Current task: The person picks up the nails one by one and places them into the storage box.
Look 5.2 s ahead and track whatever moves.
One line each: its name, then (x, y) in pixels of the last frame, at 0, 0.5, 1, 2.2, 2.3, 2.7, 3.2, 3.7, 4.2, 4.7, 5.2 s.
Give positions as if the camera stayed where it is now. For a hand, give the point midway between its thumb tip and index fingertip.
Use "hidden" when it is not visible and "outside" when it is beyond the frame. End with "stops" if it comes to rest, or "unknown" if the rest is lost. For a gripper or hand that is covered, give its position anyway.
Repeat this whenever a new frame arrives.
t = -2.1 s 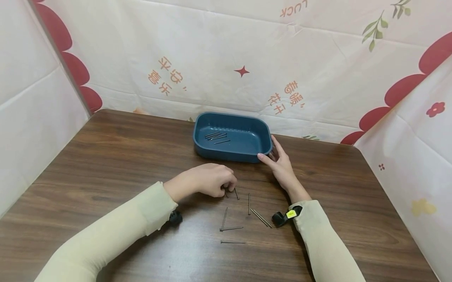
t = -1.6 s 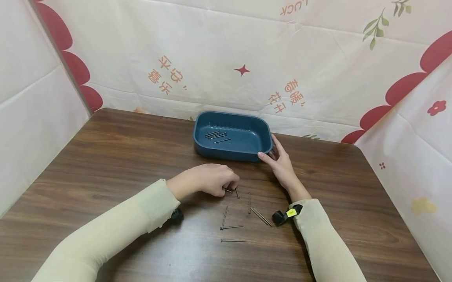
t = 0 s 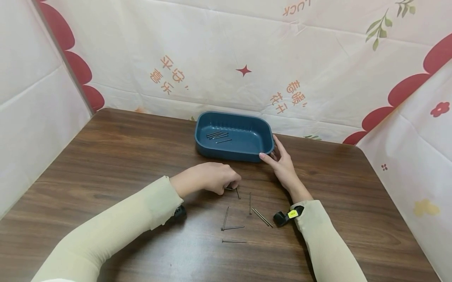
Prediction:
metal nail: (230, 189) hidden hidden (224, 131) (223, 131) (227, 135) hidden hidden hidden hidden hidden
left hand: (234, 188) (233, 180) (235, 165) (235, 133) (234, 133) (234, 136) (236, 136) (236, 137) (235, 132) (235, 133) (234, 159)

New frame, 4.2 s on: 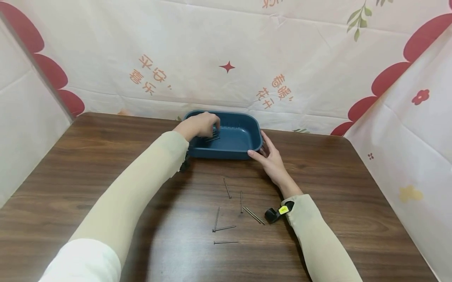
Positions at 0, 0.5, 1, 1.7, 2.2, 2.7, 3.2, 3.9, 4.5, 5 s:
left hand: (223, 131) (221, 131) (220, 159) (234, 182) (237, 191) (238, 193) (237, 191) (235, 191) stops

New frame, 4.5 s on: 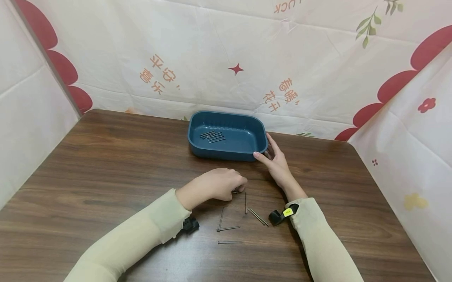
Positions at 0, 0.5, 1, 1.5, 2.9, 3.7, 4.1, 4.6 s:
left hand: (240, 193) (238, 193) (239, 188) (239, 174) (240, 137) (234, 137) stops

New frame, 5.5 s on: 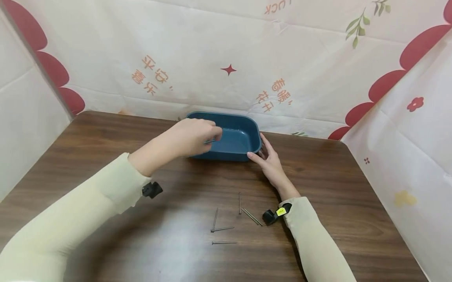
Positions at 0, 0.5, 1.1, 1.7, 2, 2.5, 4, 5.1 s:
left hand: (220, 143) (214, 169) (229, 191) (245, 200) (250, 205) (251, 211) (242, 209) (239, 210)

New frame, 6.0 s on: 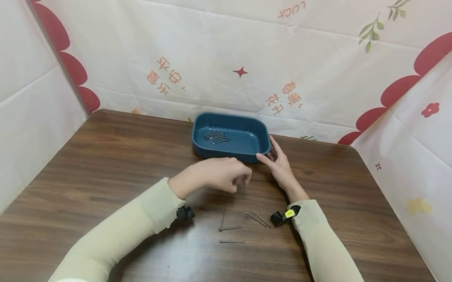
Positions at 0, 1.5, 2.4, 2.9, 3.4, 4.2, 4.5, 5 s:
left hand: (246, 185) (232, 135) (224, 130) (223, 132) (229, 122) (238, 173) (241, 206) (241, 235)

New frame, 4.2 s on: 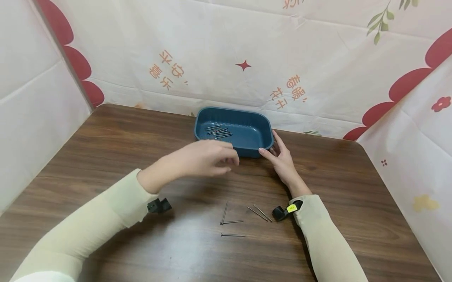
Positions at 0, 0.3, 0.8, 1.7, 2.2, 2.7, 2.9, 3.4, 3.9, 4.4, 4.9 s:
metal nail: (232, 222) (232, 222) (234, 222) (232, 202) (229, 188) (224, 177) (224, 179) (222, 180) (223, 181) (220, 175) (217, 178)
metal nail: (233, 236) (233, 236) (235, 236) (232, 204) (229, 189) (224, 179) (225, 179) (223, 182) (231, 188) (241, 188) (241, 188)
left hand: (240, 168) (242, 201) (243, 229) (238, 203) (237, 190) (234, 179) (231, 175) (229, 179) (231, 182) (228, 174) (221, 178)

